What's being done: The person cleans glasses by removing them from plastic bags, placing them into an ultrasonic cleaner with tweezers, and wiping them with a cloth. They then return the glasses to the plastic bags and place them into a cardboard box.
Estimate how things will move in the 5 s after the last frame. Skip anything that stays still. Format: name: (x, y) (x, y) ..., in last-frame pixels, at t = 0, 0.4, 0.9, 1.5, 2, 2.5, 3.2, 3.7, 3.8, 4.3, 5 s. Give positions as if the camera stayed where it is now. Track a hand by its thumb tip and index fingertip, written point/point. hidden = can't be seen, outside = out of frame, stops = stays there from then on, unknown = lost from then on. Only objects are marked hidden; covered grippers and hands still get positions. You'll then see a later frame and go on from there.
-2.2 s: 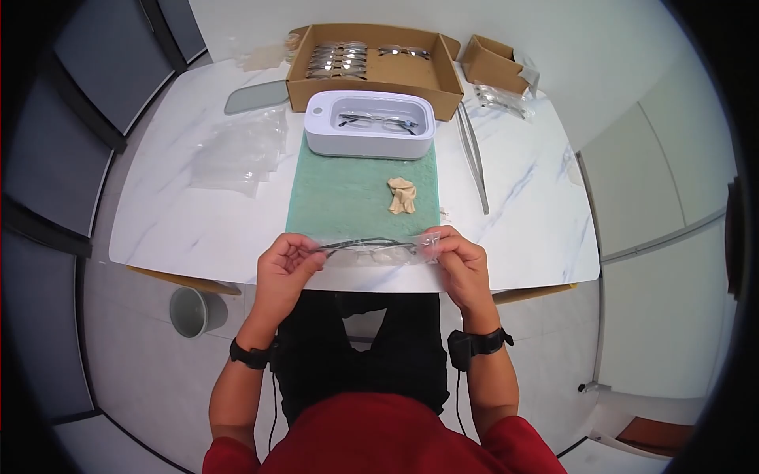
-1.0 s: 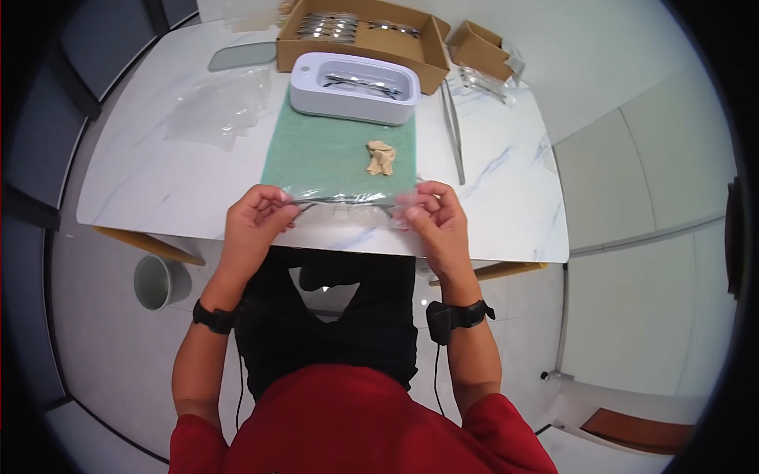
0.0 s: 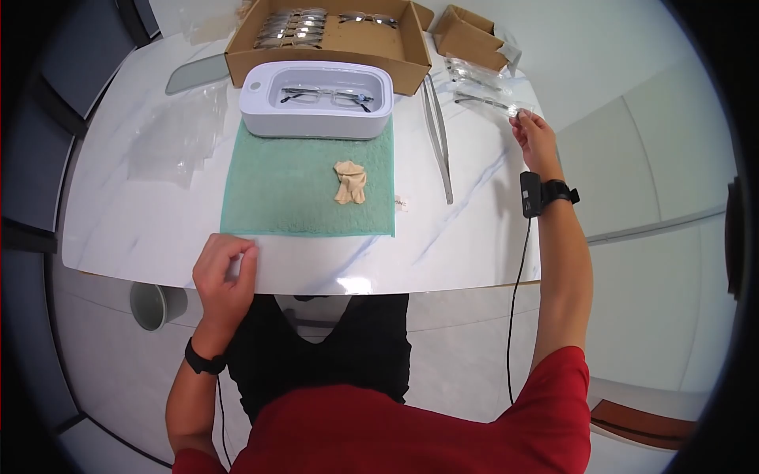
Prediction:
thin dark-framed glasses: (326, 97) (326, 97) (326, 97) (326, 97) (326, 97) (326, 97) (326, 97) (329, 71) (314, 74) (306, 149) (306, 153)
long metal tweezers: (439, 137) (439, 137) (439, 137) (439, 137) (449, 140) (451, 110) (390, 105) (405, 93) (405, 101) (383, 168) (453, 57)
right hand: (522, 113)/(518, 111) (514, 106)/(513, 104) (510, 104)/(510, 106) (506, 96)/(513, 93) (456, 162)/(462, 150) (501, 156)/(499, 136) (454, 126)/(451, 109) (487, 136)/(481, 117) (493, 154)/(486, 133) (459, 202)/(451, 179) (491, 93)/(495, 77)

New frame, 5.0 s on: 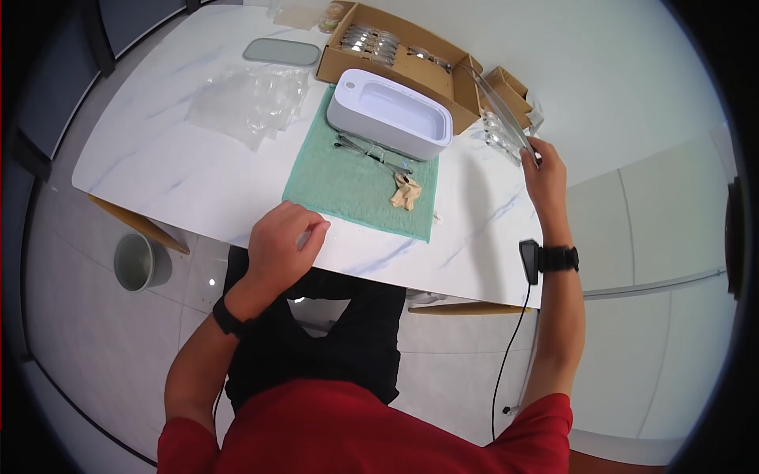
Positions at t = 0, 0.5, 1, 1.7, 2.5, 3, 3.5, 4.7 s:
thin dark-framed glasses: (429, 58) (429, 58) (431, 55) (406, 104) (399, 115) stops
long metal tweezers: (505, 116) (472, 74) (470, 70) (476, 137) (477, 167) (467, 178) stops
left hand: (321, 224)/(316, 227) (323, 224)/(317, 224) (323, 223)/(318, 222) (323, 225)/(317, 227) (323, 224)/(317, 227) (328, 125)/(351, 99) (333, 111)/(355, 87) (349, 138)/(340, 137)
right hand: (526, 150)/(530, 138) (500, 93)/(501, 92) (500, 86)/(498, 83) (518, 173)/(516, 159) (484, 193)/(490, 191) (491, 188)/(486, 193) (489, 191)/(485, 194) (427, 195)/(435, 186)

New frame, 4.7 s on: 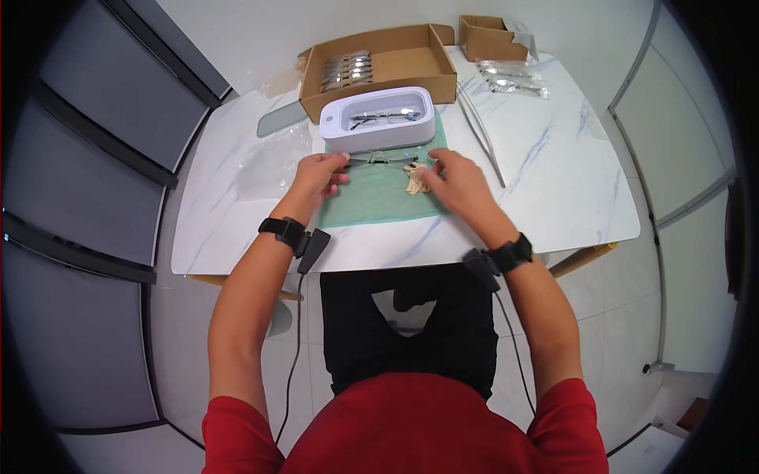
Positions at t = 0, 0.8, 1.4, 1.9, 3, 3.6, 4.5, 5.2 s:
thin dark-framed glasses: (382, 160) (383, 161) (385, 169) (382, 175) (383, 198) (396, 177) (394, 173) (395, 167)
small beige wiping cloth: (415, 179) (415, 178) (432, 174) (433, 179) (379, 182) (402, 186) (405, 186) (440, 161)
left hand: (347, 158)/(344, 160) (358, 171)/(356, 174) (356, 172)/(358, 178) (347, 181)/(354, 183) (363, 205)/(363, 199) stops
right hand: (424, 172)/(434, 160) (417, 187)/(425, 173) (433, 180)/(439, 171) (435, 181)/(440, 173) (380, 194)/(376, 186) (408, 179)/(404, 174) (408, 193)/(405, 182) (442, 161)/(445, 152)

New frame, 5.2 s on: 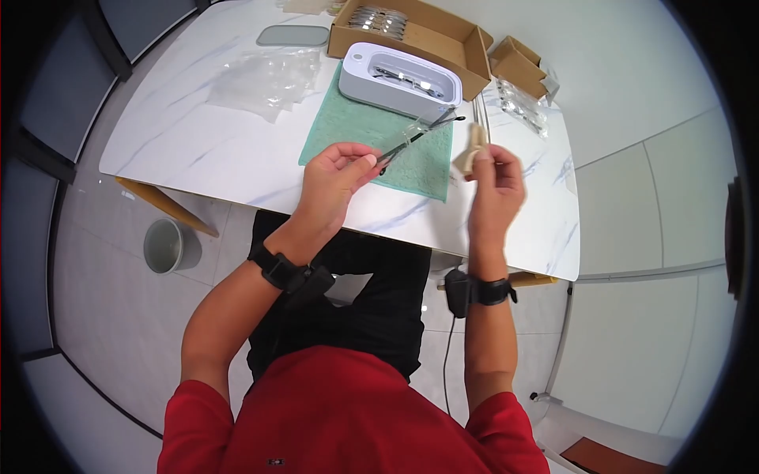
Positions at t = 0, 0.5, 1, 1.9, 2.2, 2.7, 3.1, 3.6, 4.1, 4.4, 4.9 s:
thin dark-framed glasses: (416, 135) (380, 139) (384, 158) (393, 144) (395, 142) (399, 138) (405, 128) (341, 134) (328, 147) (330, 160) (370, 171)
small beige wiping cloth: (471, 152) (397, 154) stops
clear plastic bag: hidden hidden hidden hidden hidden hidden (250, 92) (248, 97) (264, 115) (267, 136) (291, 158)
left hand: (369, 157)/(369, 150) (334, 148)/(335, 141) (342, 153)/(342, 145) (269, 115)/(244, 117) (276, 119)/(247, 120) (265, 117)/(252, 123) (269, 115)/(251, 118) (260, 121)/(253, 128) (281, 138)/(276, 141) (316, 169)/(311, 169) (358, 191)/(350, 170)
right hand: (476, 153)/(479, 147) (439, 144)/(439, 132) (425, 162)/(419, 152) (436, 158)/(432, 154) (436, 158)/(432, 153) (440, 157)/(435, 151) (442, 154)/(439, 149) (393, 170)/(397, 155) (364, 177)/(368, 166) (345, 184)/(347, 171) (379, 176)/(383, 162)

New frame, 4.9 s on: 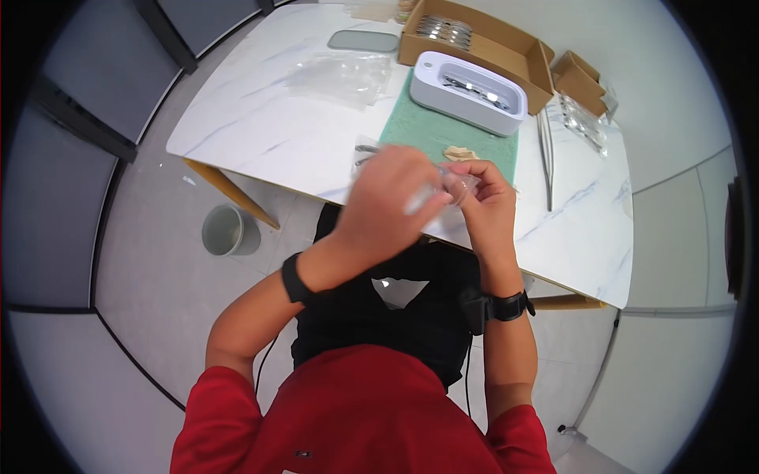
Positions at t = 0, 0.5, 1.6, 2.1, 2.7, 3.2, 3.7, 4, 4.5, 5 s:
thin dark-framed glasses: (439, 175) (436, 175) (588, 144) stops
long metal tweezers: (547, 156) (547, 156) (547, 156) (547, 156) (547, 156) (547, 156) (589, 113) (546, 116) (528, 115) (534, 107)
small beige wiping cloth: (461, 154) (461, 154) (461, 154) (461, 154) (479, 162) (492, 173) stops
clear plastic bag: (365, 154) (437, 179) (588, 145) stops
left hand: (428, 191)/(423, 169) (393, 161)/(398, 158) (428, 190)/(435, 169) (426, 183)/(427, 166) (417, 181)/(416, 177) (414, 180)/(413, 177) (415, 181)/(413, 179) (413, 182)/(410, 181) stops
right hand: (448, 179)/(452, 167) (499, 188)/(492, 175) (609, 155)/(606, 157) (600, 137)/(604, 135) (492, 168)/(497, 163) (544, 174)/(560, 165) (598, 172)/(600, 160) (583, 156)/(582, 137) (571, 147)/(569, 132) (583, 147)/(580, 133)

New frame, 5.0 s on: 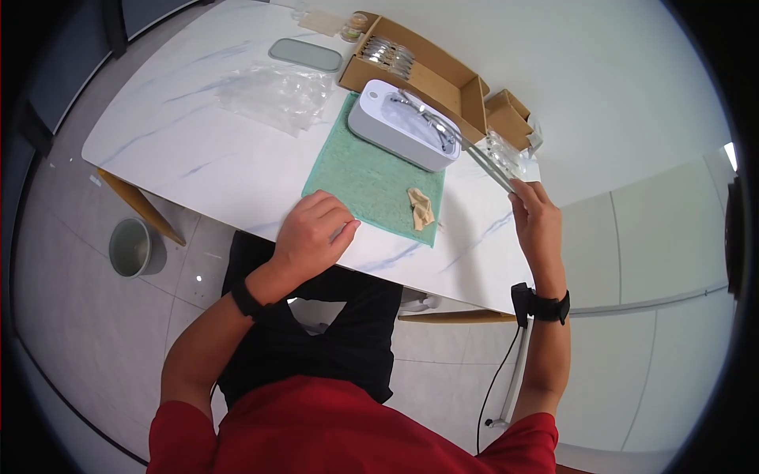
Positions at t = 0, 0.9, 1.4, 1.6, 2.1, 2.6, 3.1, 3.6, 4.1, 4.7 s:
thin dark-framed glasses: (425, 118) (372, 181) stops
thin dark-framed glasses: (385, 68) (385, 68) (385, 68) (385, 68) (418, 56) (411, 128) stops
long metal tweezers: (477, 154) (517, 124) (432, 74) (430, 73) (475, 78) (480, 153) (551, 143) (493, 163) (484, 182) (495, 210)
left hand: (351, 221)/(347, 224) (354, 227)/(351, 223) (354, 231)/(354, 226) (353, 232)/(354, 227) (355, 230)/(354, 225) (356, 229)/(353, 227) (357, 228)/(352, 228) (355, 223)/(350, 224) (352, 165)/(365, 145) (351, 176)/(347, 181)
right hand: (518, 195)/(518, 184) (551, 182)/(554, 164) (466, 100)/(467, 93) (464, 97)/(465, 91) (516, 122)/(514, 109) (519, 185)/(518, 170) (549, 199)/(555, 189) (490, 205)/(496, 201) (483, 216)/(489, 211) (431, 212)/(433, 199)

